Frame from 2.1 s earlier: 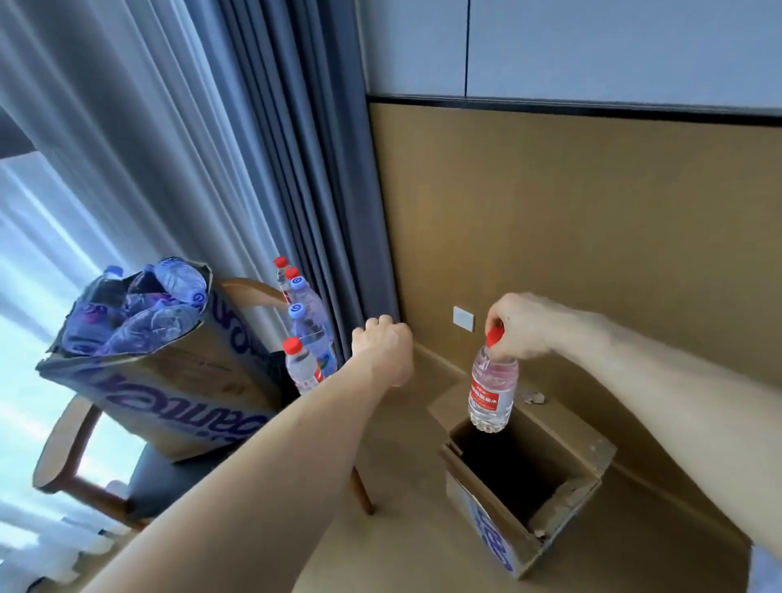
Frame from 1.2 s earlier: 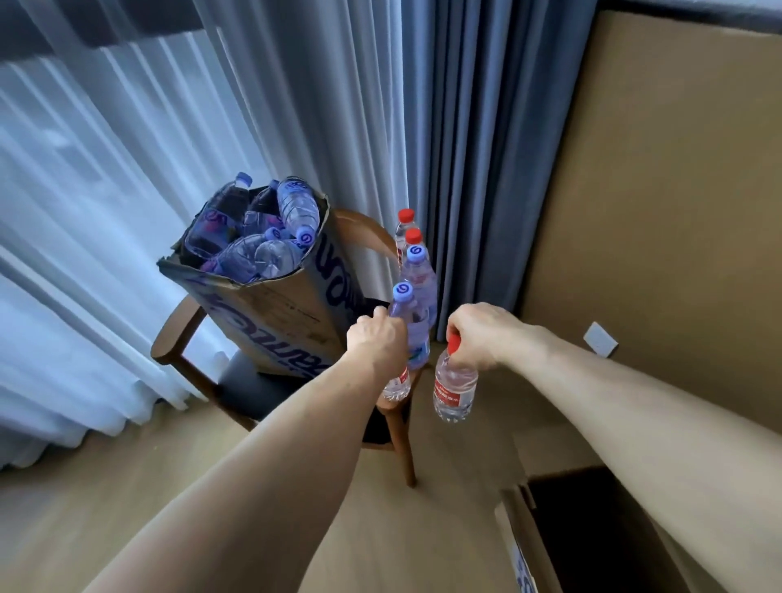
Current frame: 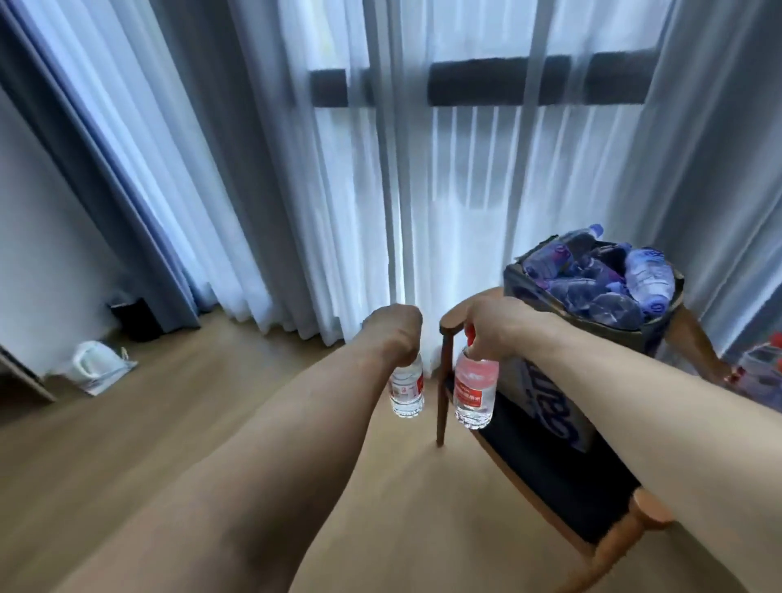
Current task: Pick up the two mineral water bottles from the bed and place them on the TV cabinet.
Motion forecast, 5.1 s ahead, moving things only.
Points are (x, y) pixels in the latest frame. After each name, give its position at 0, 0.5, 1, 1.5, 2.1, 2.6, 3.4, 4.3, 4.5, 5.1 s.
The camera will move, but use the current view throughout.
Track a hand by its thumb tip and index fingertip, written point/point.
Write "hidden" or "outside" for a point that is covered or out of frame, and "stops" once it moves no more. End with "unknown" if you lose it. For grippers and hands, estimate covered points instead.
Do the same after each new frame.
small red-capped water bottle: (475, 383) (231, 332) (101, 285) outside outside outside outside outside outside outside
small red-capped water bottle: (407, 381) (170, 346) (64, 310) outside outside outside outside outside stops
left hand: (406, 342)/(409, 339) (152, 302)/(156, 294) (35, 277)/(36, 273) outside outside outside outside outside outside outside
right hand: (467, 350)/(470, 338) (217, 296)/(221, 293) (81, 255)/(79, 254) outside outside outside outside outside outside outside

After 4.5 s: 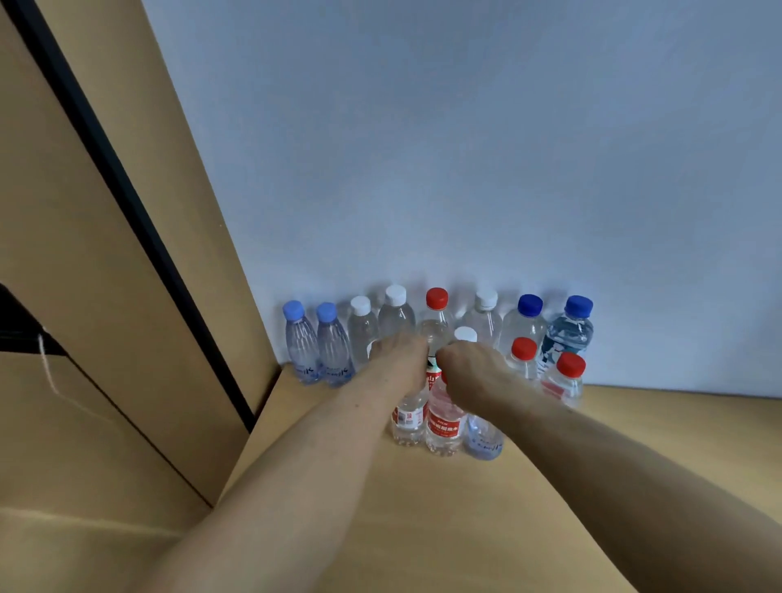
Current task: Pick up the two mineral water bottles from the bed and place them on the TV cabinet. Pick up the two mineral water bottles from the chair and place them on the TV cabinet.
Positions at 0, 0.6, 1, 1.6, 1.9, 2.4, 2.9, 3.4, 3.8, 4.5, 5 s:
left hand: (408, 369)/(412, 364) (417, 370)/(431, 333) (521, 350)/(526, 328) outside unknown
right hand: (456, 372)/(444, 367) (460, 371)/(449, 354) (589, 385)/(576, 366) unknown

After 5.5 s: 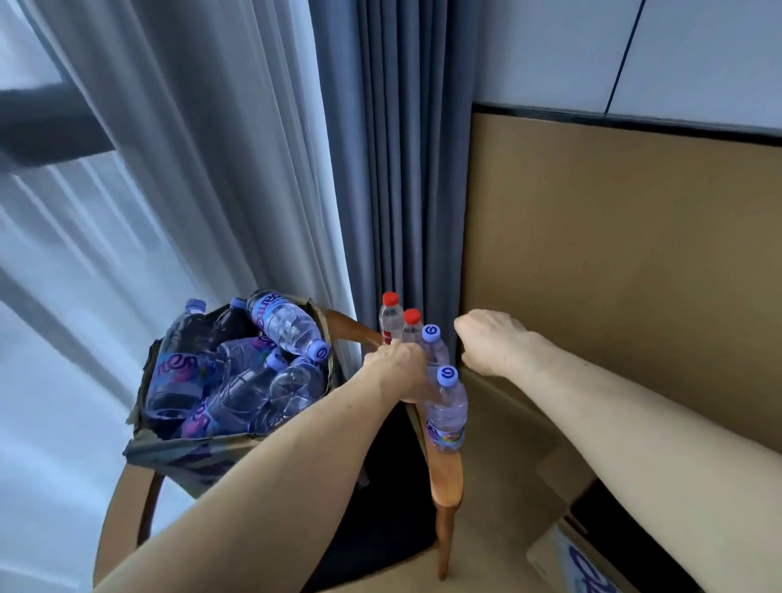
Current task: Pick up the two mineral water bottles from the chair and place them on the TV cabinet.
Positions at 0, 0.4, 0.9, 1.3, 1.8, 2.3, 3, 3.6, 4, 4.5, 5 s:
small red-capped water bottle: (391, 320) (391, 320) (391, 320) (396, 338) (390, 341) (369, 322) (214, 396) hidden hidden hidden hidden
small red-capped water bottle: (412, 335) (412, 335) (408, 345) (411, 356) (411, 354) (386, 302) (262, 344) hidden hidden hidden hidden
left hand: (442, 393)/(420, 367) (443, 364)/(426, 354) (397, 325)/(387, 311) (394, 316)/(398, 297) (379, 318)/(384, 309) (365, 284)/(368, 275) (163, 343)/(159, 330) unknown
right hand: (475, 349)/(466, 339) (443, 322)/(435, 313) (420, 307)/(416, 305) (409, 324)/(405, 315) (411, 322)/(408, 316) (397, 262)/(391, 260) (243, 310)/(228, 290) unknown

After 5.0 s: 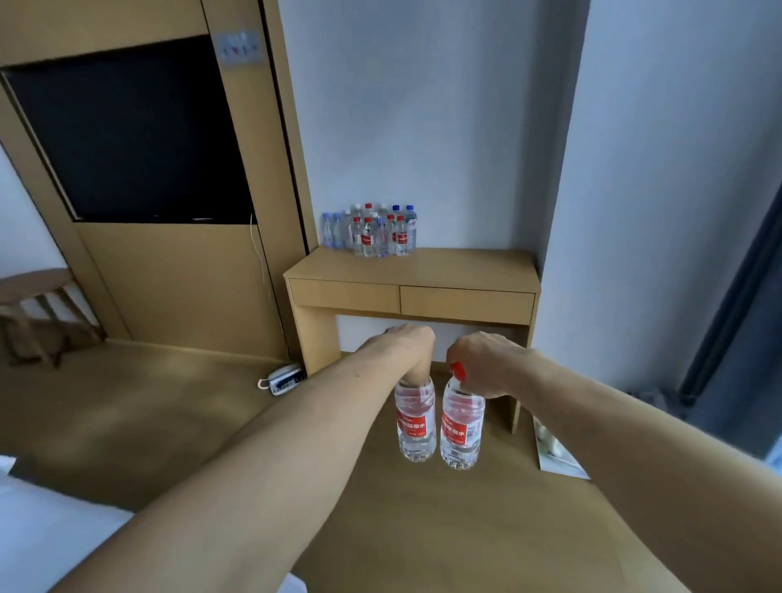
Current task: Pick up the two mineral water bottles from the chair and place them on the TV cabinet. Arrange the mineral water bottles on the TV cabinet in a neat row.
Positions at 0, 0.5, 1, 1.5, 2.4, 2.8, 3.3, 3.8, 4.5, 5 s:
small red-capped water bottle: (415, 417) (380, 315) (372, 271) (347, 243) (326, 234) stops
small red-capped water bottle: (462, 422) (413, 318) (396, 273) (365, 246) (340, 238) stops
left hand: (419, 378)/(416, 365) (382, 293)/(378, 289) (375, 255)/(369, 253) (349, 231)/(346, 228) (328, 223)/(326, 223) (328, 224)/(326, 224) (330, 231)/(332, 231) (336, 220)/(333, 224) (344, 215)/(341, 215) (338, 224)/(338, 220)
right hand: (462, 378)/(448, 362) (414, 285)/(404, 283) (395, 248)/(387, 248) (365, 228)/(360, 227) (339, 221)/(333, 222) stops

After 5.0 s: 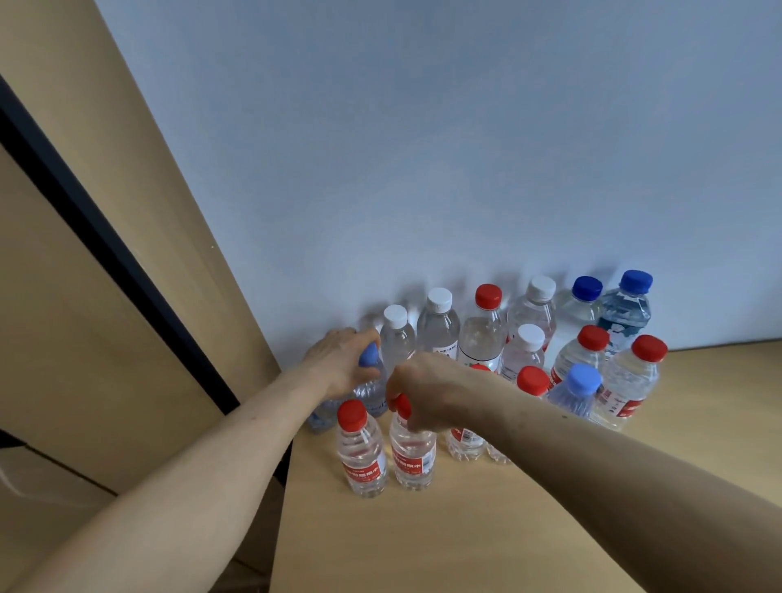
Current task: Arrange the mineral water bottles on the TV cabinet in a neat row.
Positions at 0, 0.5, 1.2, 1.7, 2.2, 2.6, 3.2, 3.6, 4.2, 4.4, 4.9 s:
small ribbed bottle with light blue cap: (325, 397) (332, 448) (318, 474) (318, 474) (318, 474) (318, 474) hidden hidden hidden hidden hidden
small ribbed bottle with light blue cap: (370, 383) (372, 413) (367, 446) stops
slim clear bottle with white cap: (397, 340) (397, 340) (394, 345) (392, 361) (383, 383) (386, 384) (390, 387) (353, 395) (342, 415) (337, 407) (337, 411)
tall blue-capped bottle with teal label: (622, 317) (622, 317) (622, 317) (622, 317) (622, 317) (615, 323) (649, 258) (412, 240) (346, 343) (345, 357) (363, 360)
left hand: (377, 372)/(372, 356) (372, 416)/(389, 389) (400, 333)/(389, 304) (397, 354)/(398, 342) (390, 386)/(390, 353) (389, 383)/(390, 349) (388, 387)/(392, 349) (349, 396)/(344, 363) (352, 387)/(340, 358) (344, 393)/(331, 361) (365, 384)/(327, 369)
right hand: (406, 408)/(390, 396) (409, 414)/(391, 399) (414, 408)/(398, 399) (410, 409)/(391, 402) (531, 309)/(509, 296) (624, 295)/(611, 269) (650, 209)/(637, 191) (414, 160)/(404, 138) (336, 315)/(323, 305) (332, 321)/(313, 308) (353, 309)/(377, 305)

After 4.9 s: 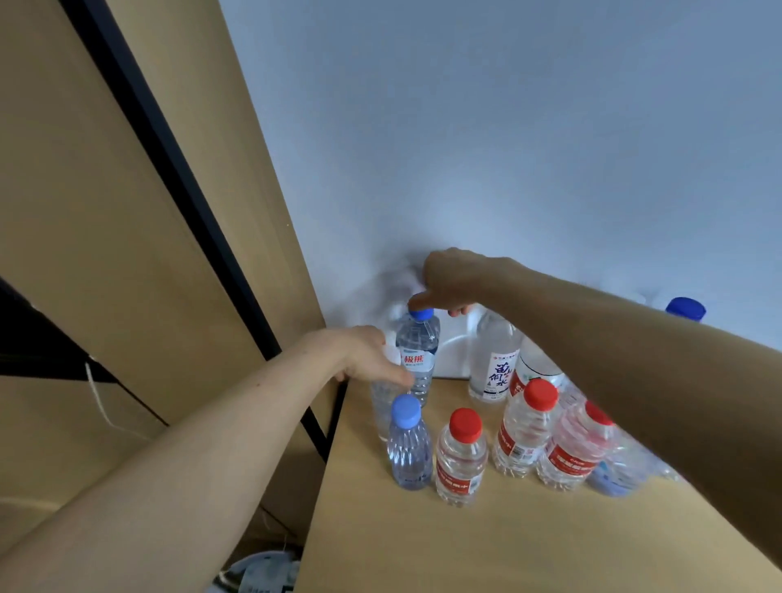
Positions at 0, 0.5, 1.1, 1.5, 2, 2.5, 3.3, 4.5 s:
tall blue-capped bottle with teal label: (417, 355) (413, 351) (365, 345) (365, 350) (363, 346) (368, 349) (360, 360) (360, 360)
white-capped bottle with white calligraphy label: (496, 358) (495, 352) (407, 349) stops
tall red-capped bottle with red and white label: (535, 366) (535, 366) (535, 366) (535, 366) (535, 366) (495, 359) (443, 354) (448, 349)
white-capped bottle with red patterned label: (622, 343) (622, 343) (622, 343) (622, 343) (622, 343) (622, 343) (622, 343) (528, 348)
left hand: (417, 380)/(380, 357) (418, 315)/(412, 301) (370, 309)/(361, 297) (370, 310)/(363, 300) (369, 312)/(357, 297) (369, 316)/(364, 298) (411, 306)/(410, 289) (402, 310)/(405, 300)
right hand: (413, 301)/(439, 300) (496, 309)/(479, 296) (407, 300)/(397, 289) (410, 299)/(401, 288) (526, 310)/(524, 291) (505, 310)/(483, 301) (444, 307)/(432, 294) (525, 301)/(506, 291)

